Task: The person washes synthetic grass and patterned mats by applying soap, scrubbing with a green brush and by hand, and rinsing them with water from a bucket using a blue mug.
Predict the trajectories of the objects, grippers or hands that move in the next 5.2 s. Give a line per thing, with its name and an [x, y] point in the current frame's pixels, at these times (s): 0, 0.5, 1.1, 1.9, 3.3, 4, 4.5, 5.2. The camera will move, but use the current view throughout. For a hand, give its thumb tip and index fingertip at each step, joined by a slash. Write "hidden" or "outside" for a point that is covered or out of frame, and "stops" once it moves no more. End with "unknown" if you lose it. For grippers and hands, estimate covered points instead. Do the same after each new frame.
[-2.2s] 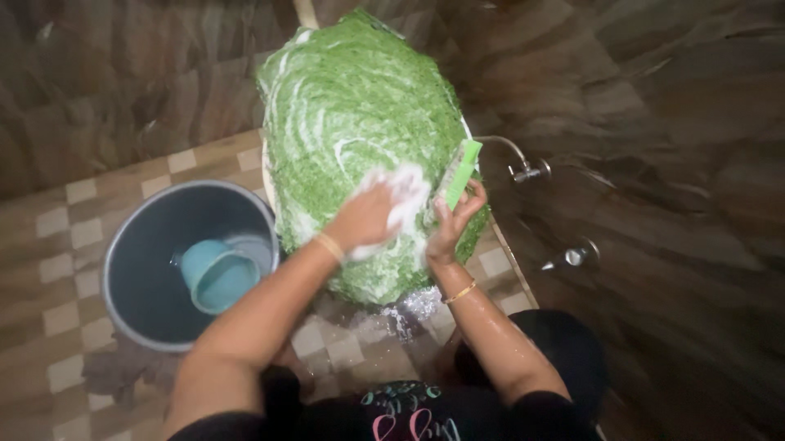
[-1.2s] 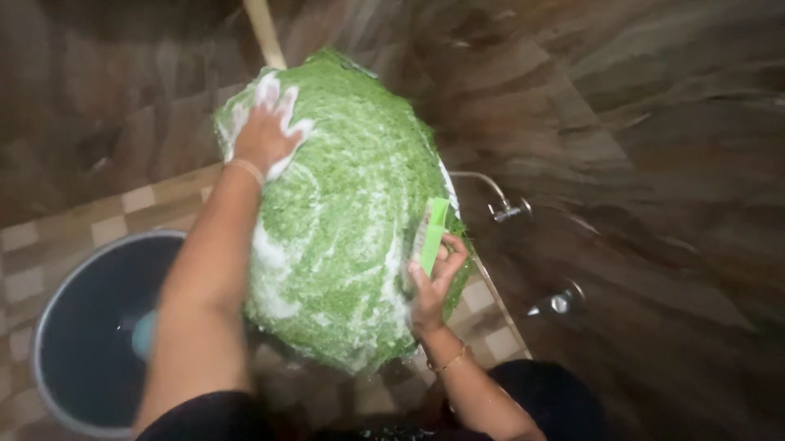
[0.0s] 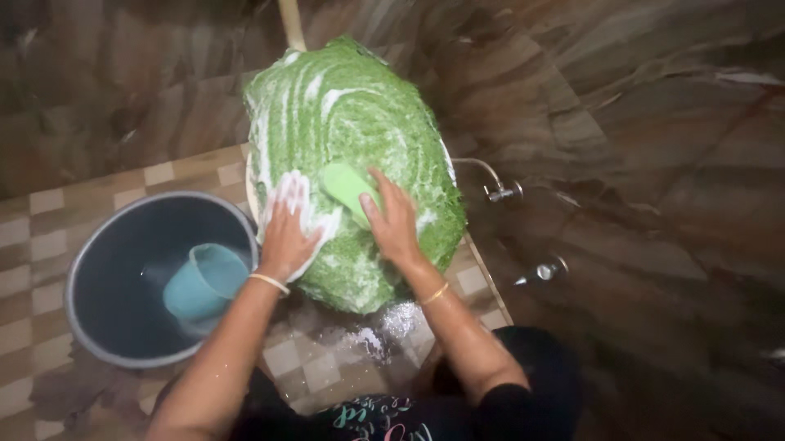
green scrub brush: [352, 194] [360, 193] [360, 193] [360, 193] [360, 193] [365, 193] [328, 176] [313, 179]
left hand: [326, 225]/[301, 178] [343, 240]/[304, 196] [354, 228]/[318, 190] [358, 228]/[332, 199] [348, 223]/[323, 192] [377, 213]/[339, 185] [342, 197]/[303, 183] [330, 207]/[294, 190]
right hand: [365, 199]/[374, 171] [386, 127]/[390, 98] [365, 109]/[365, 80] [325, 161]/[306, 129] [408, 96]/[414, 79] [380, 118]/[389, 88] [415, 163]/[420, 130] [424, 174]/[436, 143]

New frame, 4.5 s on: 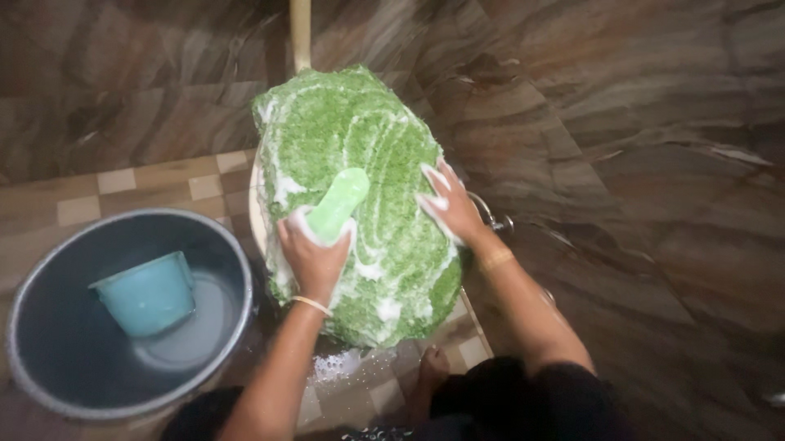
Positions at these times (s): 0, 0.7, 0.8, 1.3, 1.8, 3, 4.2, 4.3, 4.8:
green scrub brush: [337, 206] [319, 207] [323, 211] [314, 206] [291, 203] [284, 207] [279, 217] [276, 222] [283, 223]
left hand: [347, 227]/[310, 210] [332, 235]/[296, 215] [334, 235]/[296, 218] [332, 229]/[292, 217] [299, 226]/[273, 219] [301, 229]/[277, 218] [291, 229]/[261, 214] [288, 228]/[260, 213] [293, 232]/[268, 211]
right hand: [418, 199]/[425, 167] [427, 211]/[439, 181] [393, 205]/[412, 178] [412, 209]/[426, 177] [362, 287]/[347, 242] [302, 176]/[293, 137] [438, 205]/[442, 179] [409, 207]/[423, 177] [430, 241]/[443, 212]

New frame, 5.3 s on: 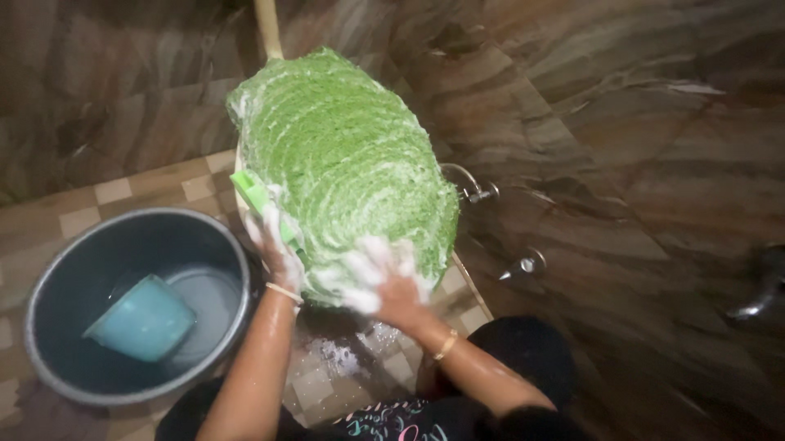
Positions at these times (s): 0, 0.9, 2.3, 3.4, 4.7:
left hand: [270, 211]/[265, 196] [274, 215]/[259, 195] [284, 209]/[272, 197] [276, 218]/[266, 206] [300, 227]/[270, 210]
right hand: [347, 295]/[346, 256] [366, 163]/[368, 140] [255, 119]/[243, 103] [347, 190]/[340, 156] [352, 268]/[353, 224]

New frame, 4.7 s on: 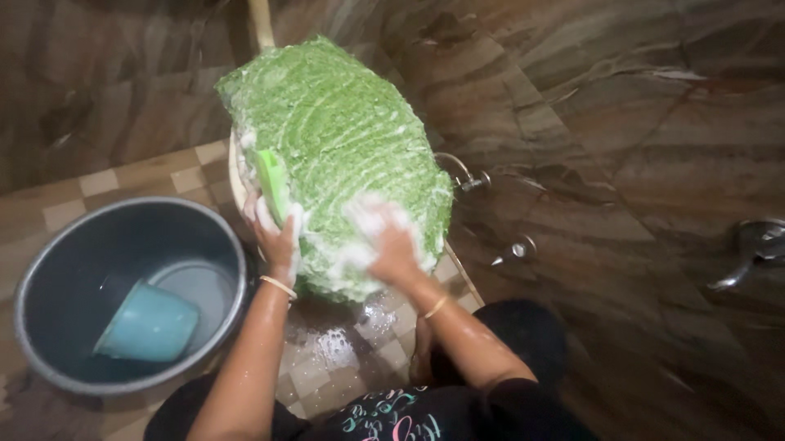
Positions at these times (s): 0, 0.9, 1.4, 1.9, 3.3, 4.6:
green scrub brush: [273, 187] [279, 190] [285, 191] [258, 200] [255, 202] [272, 197]
right hand: [348, 252]/[349, 209] [395, 237]/[419, 210] [373, 160]/[395, 130] [366, 112]/[385, 90] [349, 93]/[357, 66] [325, 226]/[308, 193]

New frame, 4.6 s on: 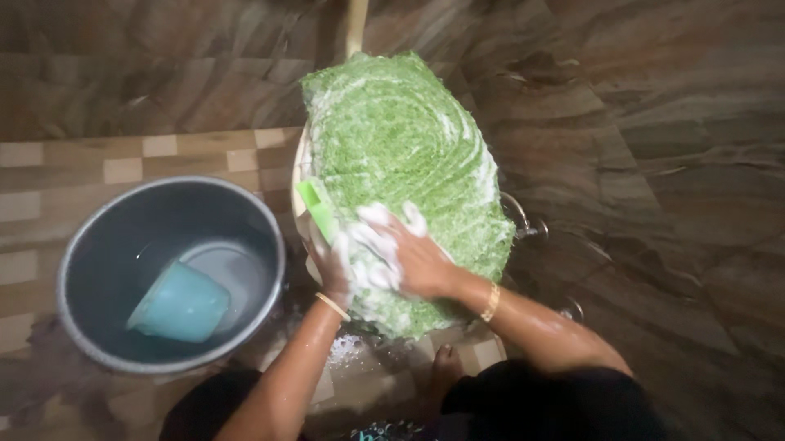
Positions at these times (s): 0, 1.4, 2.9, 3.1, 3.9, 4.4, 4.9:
green scrub brush: [319, 212] [302, 210] [294, 208] [301, 208] [318, 191] [305, 208] [327, 199]
left hand: [340, 229]/[317, 209] [319, 229]/[307, 211] [315, 229]/[313, 212] [318, 228]/[310, 204] [335, 215]/[318, 199] [323, 226]/[310, 206] [345, 221]/[330, 201]
right hand: [371, 261]/[361, 219] [463, 261]/[465, 205] [408, 83]/[418, 64] [463, 148]/[474, 124] [420, 103]/[436, 80] [352, 250]/[336, 206] [360, 69]/[370, 49]

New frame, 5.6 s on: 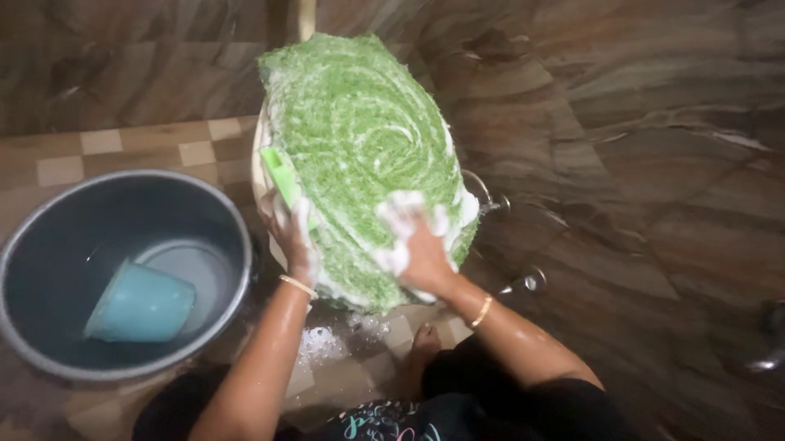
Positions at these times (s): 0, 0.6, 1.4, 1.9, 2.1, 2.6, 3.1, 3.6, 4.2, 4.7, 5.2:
green scrub brush: [286, 183] [283, 174] [284, 181] [275, 180] [275, 185] [259, 189] [270, 190] [259, 187] [278, 184] [282, 180] [290, 178]
left hand: [305, 203]/[296, 189] [303, 199]/[292, 182] [305, 206]/[290, 187] [291, 202]/[282, 187] [289, 205]/[287, 191] [274, 210]/[269, 197] [281, 210]/[282, 196] [277, 206]/[277, 188] [294, 207]/[280, 188] [300, 205]/[293, 190] [305, 198]/[297, 181]
right hand: [377, 254]/[386, 216] [428, 166]/[440, 143] [457, 182]/[453, 168] [317, 249]/[324, 199] [360, 187]/[351, 161] [335, 249]/[322, 223] [429, 164]/[421, 144] [300, 189]/[282, 159] [385, 210]/[378, 175] [318, 76]/[313, 69] [428, 64]/[431, 59]

